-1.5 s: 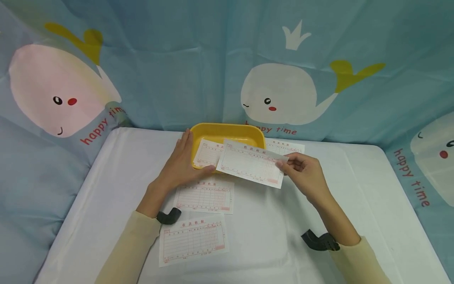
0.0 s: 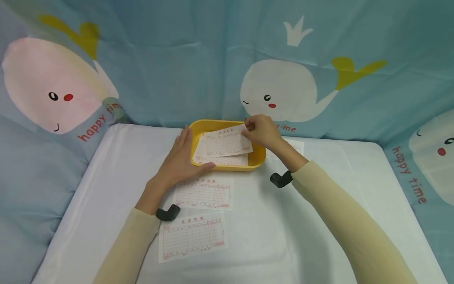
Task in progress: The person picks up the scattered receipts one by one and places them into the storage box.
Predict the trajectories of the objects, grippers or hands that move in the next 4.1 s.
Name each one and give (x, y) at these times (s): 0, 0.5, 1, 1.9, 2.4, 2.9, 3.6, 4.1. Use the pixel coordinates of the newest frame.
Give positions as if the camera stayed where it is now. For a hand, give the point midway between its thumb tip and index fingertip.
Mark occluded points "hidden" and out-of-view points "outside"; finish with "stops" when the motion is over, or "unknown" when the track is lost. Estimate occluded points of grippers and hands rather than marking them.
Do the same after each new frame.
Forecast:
white receipt with red print: (228, 142) (227, 143) (223, 152) stops
right hand: (240, 132) (238, 130) (238, 123) (225, 162) (214, 202) (206, 219) (206, 223) (206, 228)

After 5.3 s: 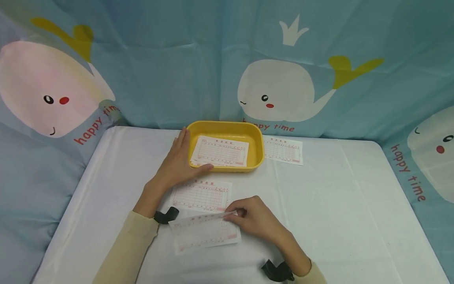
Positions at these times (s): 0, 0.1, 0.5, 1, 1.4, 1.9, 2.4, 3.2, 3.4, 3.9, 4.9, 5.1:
white receipt with red print: (206, 232) (207, 229) (215, 222) (222, 211) (227, 194) (228, 156) (225, 142) (224, 146) (226, 146) (225, 146) (220, 152) (220, 152)
right hand: (219, 221) (221, 219) (229, 213) (238, 201) (248, 185) (251, 152) (243, 136) (235, 135) (236, 134) (236, 133) (228, 136) (226, 141)

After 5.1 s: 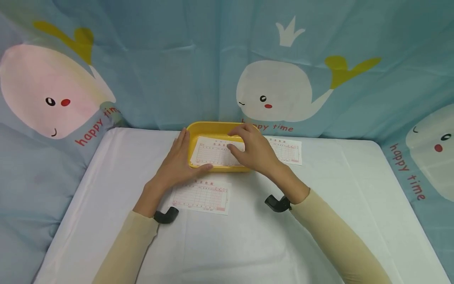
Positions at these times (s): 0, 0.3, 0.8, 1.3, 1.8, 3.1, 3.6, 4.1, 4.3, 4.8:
white receipt with red print: (201, 196) (201, 196) (201, 196) (201, 196) (201, 196) (203, 203) (211, 206) (213, 198) (217, 193) (223, 152)
right hand: (224, 142) (223, 156) (217, 187) (215, 192) (215, 195) (218, 202) (226, 200) (231, 192) (236, 187) (245, 151)

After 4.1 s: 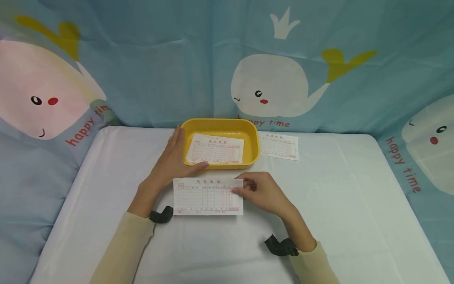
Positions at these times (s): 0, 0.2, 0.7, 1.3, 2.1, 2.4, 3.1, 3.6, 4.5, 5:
white receipt with red print: (209, 196) (213, 191) (217, 150) (220, 138) (216, 142) (218, 143) (215, 152) stops
right hand: (228, 191) (233, 185) (241, 148) (237, 131) (228, 132) (229, 131) (230, 123) (245, 121) (291, 138) (289, 140)

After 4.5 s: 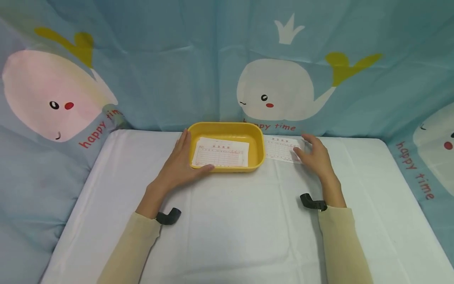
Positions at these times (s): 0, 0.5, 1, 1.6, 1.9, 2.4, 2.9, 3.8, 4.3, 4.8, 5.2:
white receipt with red print: (283, 149) (283, 149) (284, 149) (283, 150) (285, 152) (289, 149) (295, 142) (251, 135) (227, 141) (226, 148) (225, 146)
right hand: (297, 142) (296, 144) (299, 144) (298, 148) (299, 150) (307, 149) (317, 142) (272, 134) (241, 133) (235, 140) (236, 138)

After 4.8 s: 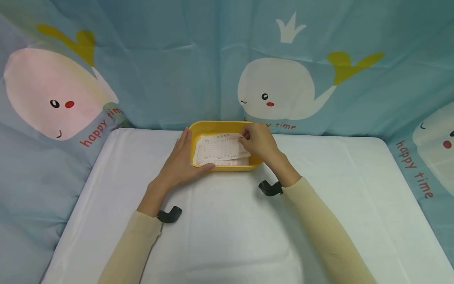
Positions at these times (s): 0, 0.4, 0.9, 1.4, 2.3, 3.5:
right hand: (236, 139) (237, 137) (236, 134) (264, 139) (270, 149) unknown

